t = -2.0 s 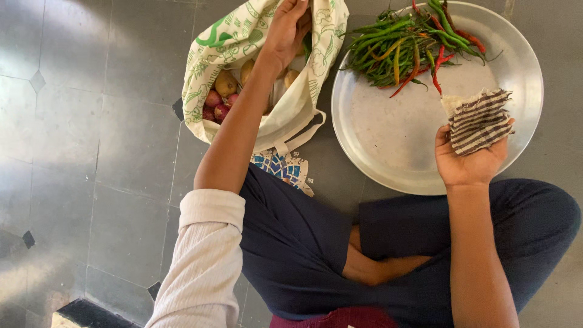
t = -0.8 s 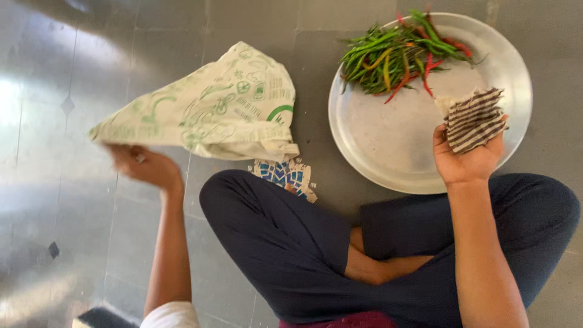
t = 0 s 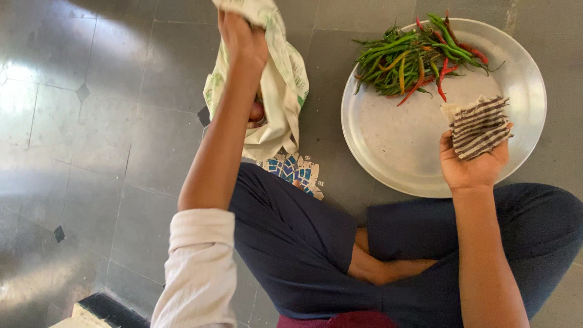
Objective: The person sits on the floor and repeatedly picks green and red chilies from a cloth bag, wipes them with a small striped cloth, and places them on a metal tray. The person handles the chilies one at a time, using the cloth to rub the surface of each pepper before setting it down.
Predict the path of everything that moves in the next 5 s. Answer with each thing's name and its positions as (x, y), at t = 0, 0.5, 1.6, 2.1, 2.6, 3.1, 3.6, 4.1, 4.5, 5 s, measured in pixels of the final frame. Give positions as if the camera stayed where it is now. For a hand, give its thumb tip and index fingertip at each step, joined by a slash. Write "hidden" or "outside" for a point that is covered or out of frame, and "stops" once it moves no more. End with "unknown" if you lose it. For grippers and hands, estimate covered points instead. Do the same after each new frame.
cream cloth bag with green print: (260, 87) (268, 75) (277, 82) stops
small striped cloth: (478, 127) (476, 128) (473, 126) (475, 126) (471, 127) (473, 128) (473, 127) (475, 124) (452, 123) (514, 120)
small bunch of green chilies: hidden hidden hidden hidden hidden (276, 57) (301, 72) (331, 90) (359, 108) (360, 99)
left hand: (231, 4)/outside (275, 57)/(291, 59) (276, 45)/(268, 56) (275, 57)/(273, 51) (270, 56)/(278, 49) (271, 60)/(268, 52) (276, 73)/(261, 67) (274, 71)/(269, 71) (360, 115)/(352, 111) (365, 111)/(360, 111)
right hand: (511, 123)/(484, 114) (509, 122)/(480, 113) (505, 121)/(479, 109) (508, 121)/(480, 113) (505, 122)/(478, 111) (507, 124)/(478, 113) (509, 123)/(480, 111) (508, 119)/(481, 108) (484, 120)/(463, 109) (528, 115)/(515, 106)

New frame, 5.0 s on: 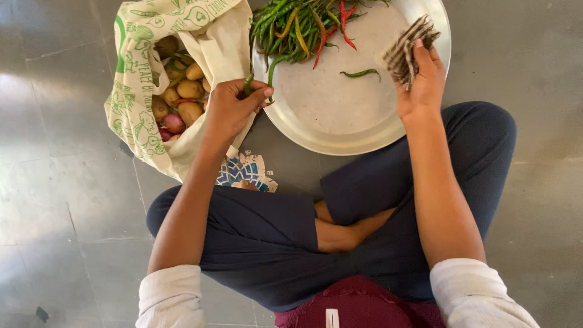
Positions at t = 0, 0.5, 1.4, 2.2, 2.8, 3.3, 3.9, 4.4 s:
small striped cloth: (408, 51) (340, 118) (392, 79) (388, 79) (381, 86) (356, 102) (350, 106) (340, 112)
small bunch of green chilies: (260, 80) (331, 90) (400, 57) (390, 63) (379, 70) (352, 83) (345, 82) (329, 110)
single curved green chili: (361, 74) (361, 74) (357, 88) hidden hidden hidden hidden hidden
left hand: (268, 90)/(266, 91) (326, 108)/(324, 98) (336, 93)/(341, 90) (258, 114)/(269, 108) (441, 217)/(461, 195) (334, 100)/(329, 88) (330, 98)/(323, 96) (321, 100)/(321, 93)
right hand: (418, 43)/(405, 37) (327, 104)/(320, 93) (406, 50)/(397, 48) (398, 51)/(391, 50) (388, 58)/(383, 56) (354, 78)/(349, 77) (343, 86)/(338, 84) (325, 109)/(329, 109)

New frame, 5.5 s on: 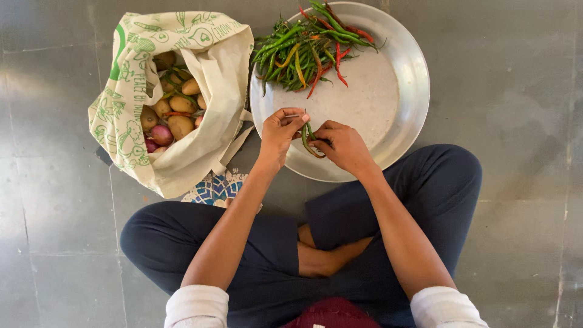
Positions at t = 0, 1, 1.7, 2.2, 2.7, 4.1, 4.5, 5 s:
small striped cloth: (316, 141) (337, 112) (320, 131) (318, 156) (323, 169) (324, 137) (316, 128) (314, 124)
small bunch of green chilies: (309, 139) (300, 127) (308, 141) (309, 166) (312, 177) (313, 147) (307, 139) (309, 127)
left hand: (306, 116)/(304, 112) (295, 108)/(297, 106) (306, 120)/(308, 117) (313, 137)/(315, 133) (322, 152)/(321, 143) (317, 117)/(318, 110) (306, 108)/(307, 103) (306, 102)/(308, 98)
right hand: (314, 143)/(313, 140) (331, 127)/(344, 93) (338, 118)/(322, 122) (324, 143)/(316, 137) (327, 158)/(318, 153) (328, 124)/(321, 124) (318, 117)/(313, 120) (317, 110)/(310, 113)

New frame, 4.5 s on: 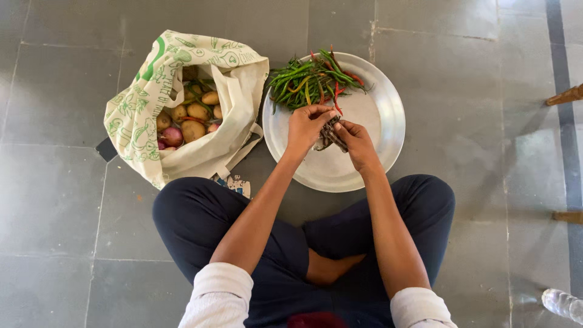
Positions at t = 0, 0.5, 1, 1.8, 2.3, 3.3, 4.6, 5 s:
small striped cloth: (332, 134) (330, 130) (323, 133) (333, 136) (349, 119) (320, 135) (319, 137) (334, 122)
small bunch of green chilies: (325, 140) (327, 131) (321, 112) (307, 98) (336, 125) (316, 138) (298, 102) (344, 79)
left hand: (331, 112)/(331, 111) (331, 109)/(331, 108) (316, 98)/(318, 100) (294, 80)/(298, 80) (330, 104)/(331, 106) (321, 109)/(319, 110) (285, 85)/(286, 85) (342, 66)/(340, 65)
right hand: (336, 124)/(329, 128) (335, 118)/(327, 122) (328, 120)/(322, 128) (339, 124)/(333, 129) (378, 110)/(354, 106) (324, 125)/(316, 132) (322, 127)/(315, 131) (342, 114)/(333, 119)

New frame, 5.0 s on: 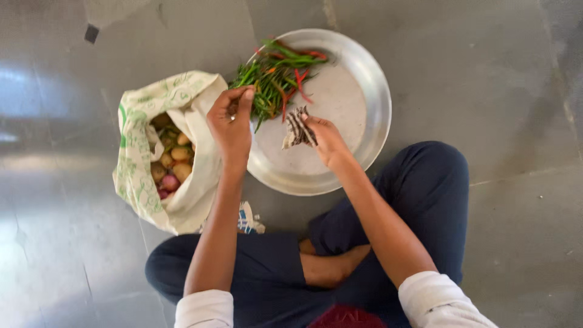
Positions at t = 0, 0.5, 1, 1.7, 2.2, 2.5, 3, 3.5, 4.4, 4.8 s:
small striped cloth: (299, 128) (314, 112) (321, 108) (320, 114) (317, 117) (317, 117) (313, 119) stops
pair of green and yellowish chilies: hidden hidden hidden hidden hidden hidden hidden hidden (172, 126) (186, 126)
left hand: (251, 92)/(251, 90) (312, 46)/(312, 45) (293, 86)/(289, 67) (173, 147)/(171, 144) (165, 128)/(159, 130) (145, 126)/(145, 128) (161, 145)/(145, 147) (164, 124)/(160, 124) (166, 134)/(165, 134) (186, 137)/(184, 138)
right hand: (303, 116)/(296, 125) (325, 103)/(317, 108) (332, 99)/(322, 101) (341, 100)/(321, 100) (338, 104)/(320, 103) (336, 103)/(319, 102) (333, 107)/(315, 105) stops

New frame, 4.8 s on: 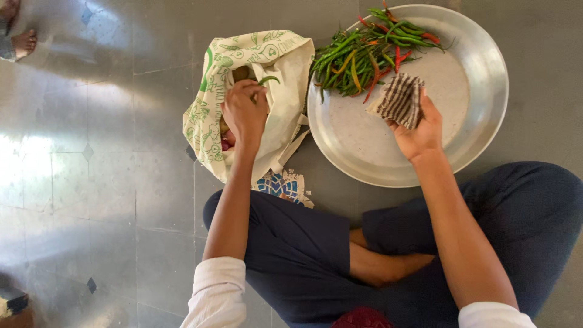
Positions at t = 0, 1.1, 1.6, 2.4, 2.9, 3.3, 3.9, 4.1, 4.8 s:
small striped cloth: (399, 101) (377, 129) (390, 129) (370, 138) (369, 135) (378, 122) (378, 116) (376, 121) (371, 117)
pair of green and yellowish chilies: (266, 81) (356, 115) (358, 118) (357, 135) (358, 137) (350, 129) (350, 132) (350, 131) (344, 130)
left hand: (263, 92)/(261, 93) (343, 113)/(349, 113) (333, 108)/(340, 104) (351, 119)/(353, 109) (349, 118)/(350, 116) (341, 110)/(342, 112) (344, 113)/(344, 114) (343, 112)/(343, 113) (336, 113)/(336, 113)
right hand: (424, 91)/(405, 88) (379, 104)/(377, 102) (394, 101)/(390, 100) (360, 119)/(362, 118) (357, 122)/(360, 120) (363, 118)/(376, 103) (370, 118)/(385, 97) (374, 115)/(386, 94) (386, 113)/(373, 91)

